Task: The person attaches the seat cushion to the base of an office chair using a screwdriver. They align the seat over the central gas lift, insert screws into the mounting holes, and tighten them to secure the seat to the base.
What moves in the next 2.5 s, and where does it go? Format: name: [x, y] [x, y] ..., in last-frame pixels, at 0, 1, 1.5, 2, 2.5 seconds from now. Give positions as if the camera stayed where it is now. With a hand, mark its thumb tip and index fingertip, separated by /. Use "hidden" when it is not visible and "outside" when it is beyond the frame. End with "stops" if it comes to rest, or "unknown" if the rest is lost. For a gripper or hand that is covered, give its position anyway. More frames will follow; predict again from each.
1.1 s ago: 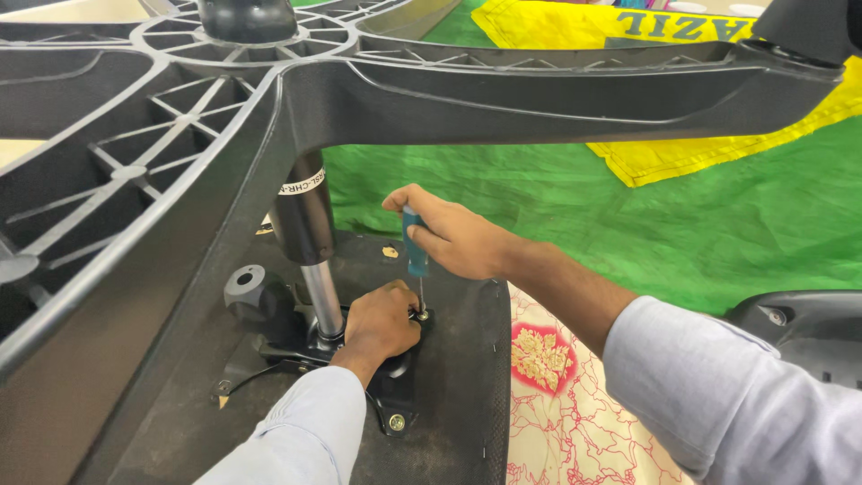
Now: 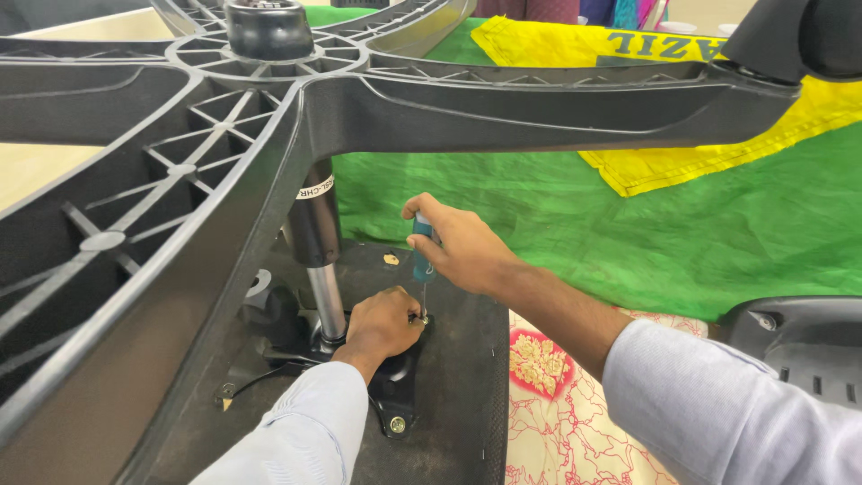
teal-handled screwdriver: [423, 259] [436, 246] [437, 256] [431, 242] [439, 258]
left hand: [420, 321]/[417, 320] [470, 250]/[444, 245] [471, 256]/[451, 251] [465, 255]/[462, 251] [471, 270]/[457, 238]
right hand: [408, 239]/[409, 213] [423, 233]/[448, 220] [422, 234]/[452, 226] [411, 232]/[446, 229] [424, 225]/[460, 228]

